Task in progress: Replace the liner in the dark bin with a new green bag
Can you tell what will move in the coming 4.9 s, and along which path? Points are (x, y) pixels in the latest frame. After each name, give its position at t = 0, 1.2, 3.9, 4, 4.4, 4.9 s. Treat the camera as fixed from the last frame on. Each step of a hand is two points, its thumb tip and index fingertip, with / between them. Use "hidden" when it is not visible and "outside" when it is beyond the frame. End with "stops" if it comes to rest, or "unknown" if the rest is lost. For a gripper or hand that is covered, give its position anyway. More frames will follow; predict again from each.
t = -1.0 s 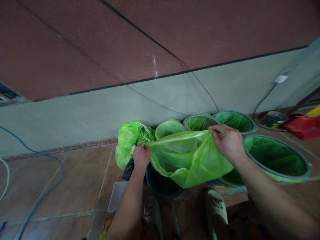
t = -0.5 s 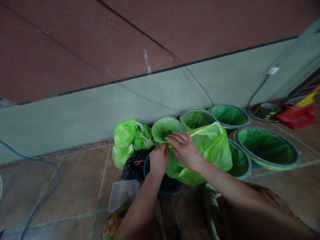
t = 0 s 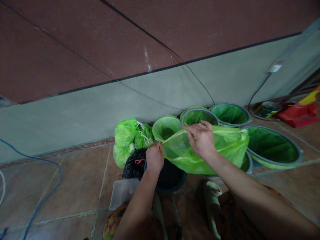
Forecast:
green plastic bin liner: (205, 151) (206, 152) (167, 172) (168, 170) (168, 164) (168, 165)
left hand: (161, 146)/(163, 148) (167, 152)/(168, 149) (164, 170)/(164, 163) (165, 171)/(165, 160) (154, 158)/(157, 155) (157, 153)/(155, 154)
right hand: (187, 132)/(181, 129) (176, 145)/(170, 147) unknown

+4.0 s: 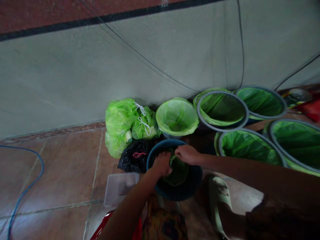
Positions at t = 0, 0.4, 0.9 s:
left hand: (171, 171)/(171, 155) (159, 155)/(163, 151) (163, 150)/(161, 150)

